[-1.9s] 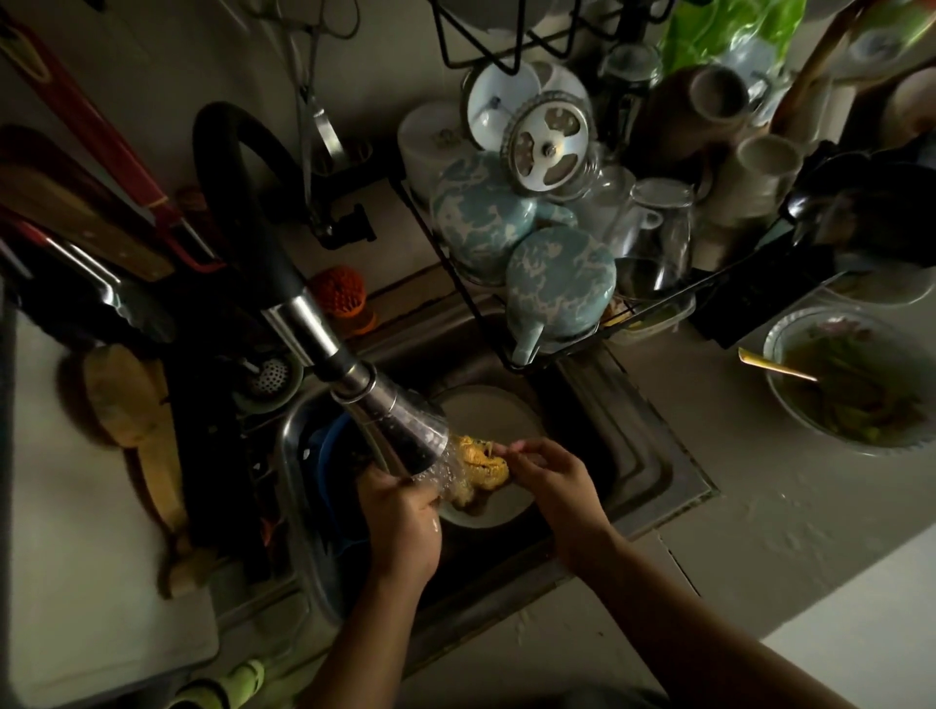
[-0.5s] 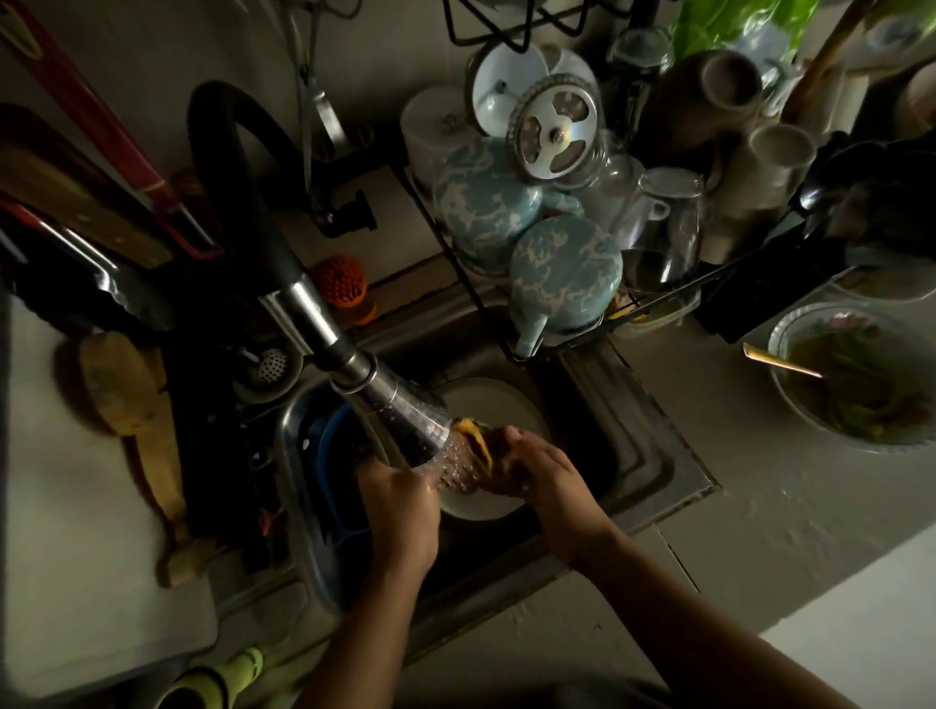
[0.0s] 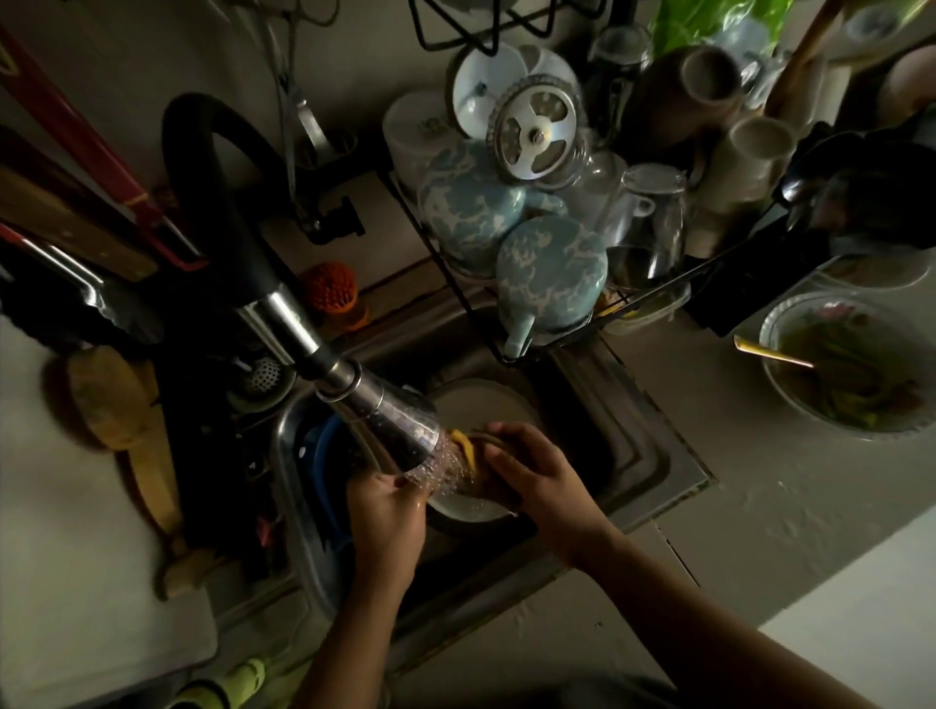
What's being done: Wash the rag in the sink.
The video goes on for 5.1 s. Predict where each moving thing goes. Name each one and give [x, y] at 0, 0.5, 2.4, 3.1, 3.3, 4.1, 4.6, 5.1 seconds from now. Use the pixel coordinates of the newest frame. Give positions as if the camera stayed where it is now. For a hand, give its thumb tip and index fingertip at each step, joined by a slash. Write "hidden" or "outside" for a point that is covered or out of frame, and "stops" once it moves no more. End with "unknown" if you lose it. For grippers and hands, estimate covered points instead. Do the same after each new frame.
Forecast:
yellow-brown rag: [471, 463] [465, 497] [464, 432] [478, 445] [467, 462] [486, 470] [477, 458] [491, 439]
left hand: [434, 469]/[436, 464] [413, 476]/[427, 458] [379, 235]/[344, 200] [459, 456]/[469, 443] [460, 442]/[459, 438] [481, 473]/[485, 429] [463, 467]/[463, 436] [491, 454]/[477, 417]
right hand: [487, 449]/[484, 426] [474, 483]/[454, 466] [463, 429]/[454, 391] [449, 449]/[461, 438] [449, 462]/[451, 420] [474, 438]/[470, 471] [489, 470]/[471, 455] [497, 400]/[467, 416]

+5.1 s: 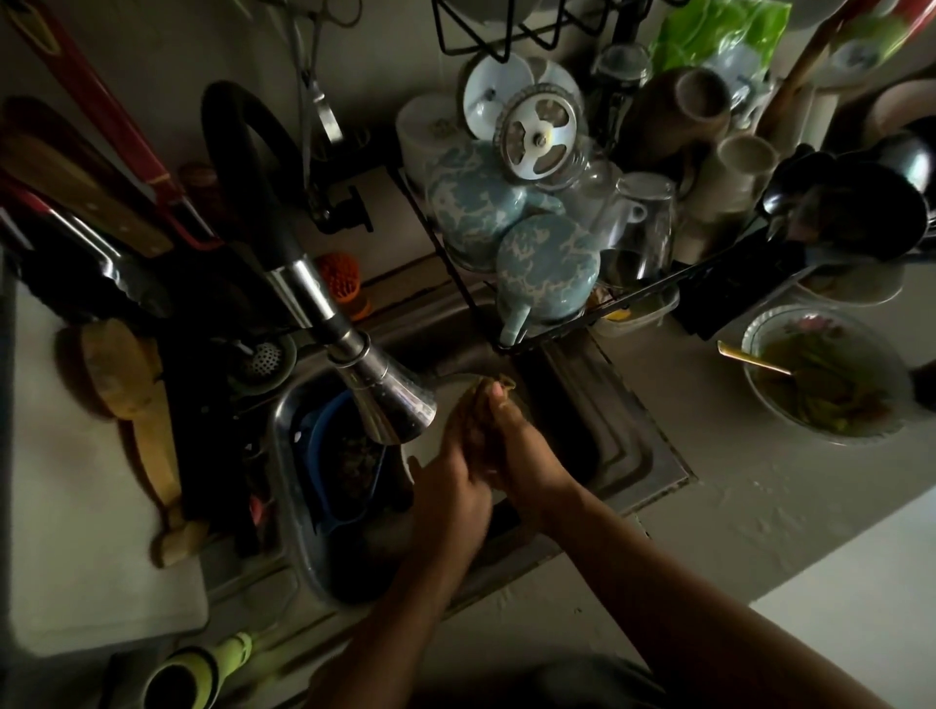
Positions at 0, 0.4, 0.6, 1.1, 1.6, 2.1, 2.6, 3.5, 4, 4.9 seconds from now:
yellow-brown rag: [483, 427] [488, 460] [486, 454] [469, 442] [466, 438] [470, 445] [486, 446] [468, 444] [476, 441] [474, 425]
left hand: [482, 440]/[470, 406] [486, 483]/[513, 407] [471, 457]/[494, 407] [453, 444]/[467, 416] [452, 429]/[457, 416] [443, 438]/[459, 418] [458, 436]/[470, 413] [446, 453]/[453, 433] [481, 436]/[465, 416] [459, 417]/[453, 404]
right hand: [491, 390]/[461, 405] [480, 434]/[464, 415] [479, 433]/[471, 405] [481, 430]/[466, 419] [459, 427]/[450, 426] [493, 454]/[470, 428] [504, 406]/[486, 420] [487, 451]/[473, 439] [487, 416]/[471, 403] [490, 397]/[465, 411]

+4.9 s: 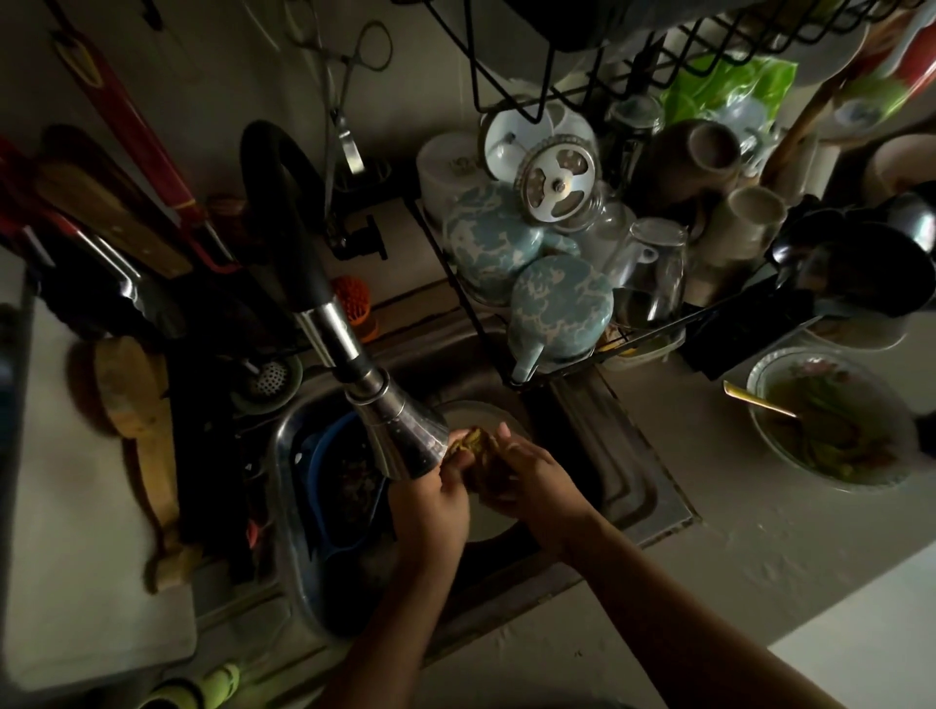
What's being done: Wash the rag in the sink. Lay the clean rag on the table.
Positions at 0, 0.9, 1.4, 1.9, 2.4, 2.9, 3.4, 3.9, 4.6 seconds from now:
yellow-brown rag: [480, 456] [464, 468] [496, 475] [487, 475] [494, 474] [469, 483] [573, 524] outside hidden
left hand: [467, 449]/[459, 434] [444, 463]/[448, 449] [463, 483]/[482, 448] [470, 495]/[482, 453] [476, 476]/[488, 452] [456, 472]/[471, 467] [553, 548]/[569, 489] outside unknown
right hand: [497, 429]/[471, 441] [489, 465]/[466, 450] [504, 466]/[475, 473] [515, 483]/[490, 463] [519, 477]/[500, 460] [508, 483]/[470, 457] [579, 496]/[570, 473] outside unknown

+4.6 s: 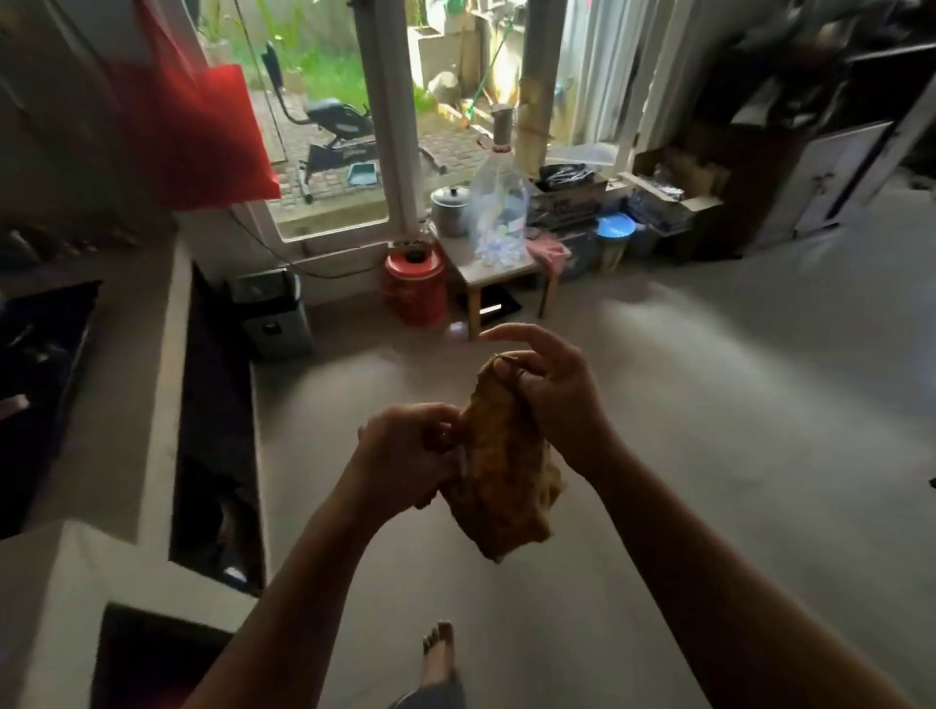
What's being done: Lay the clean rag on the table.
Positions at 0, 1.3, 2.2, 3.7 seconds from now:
yellow-brown rag: [500, 460] [873, 216] outside outside
left hand: [472, 448]/[474, 422] [827, 204]/[840, 198] outside outside
right hand: [501, 368]/[482, 336] [923, 198]/[919, 188] outside outside

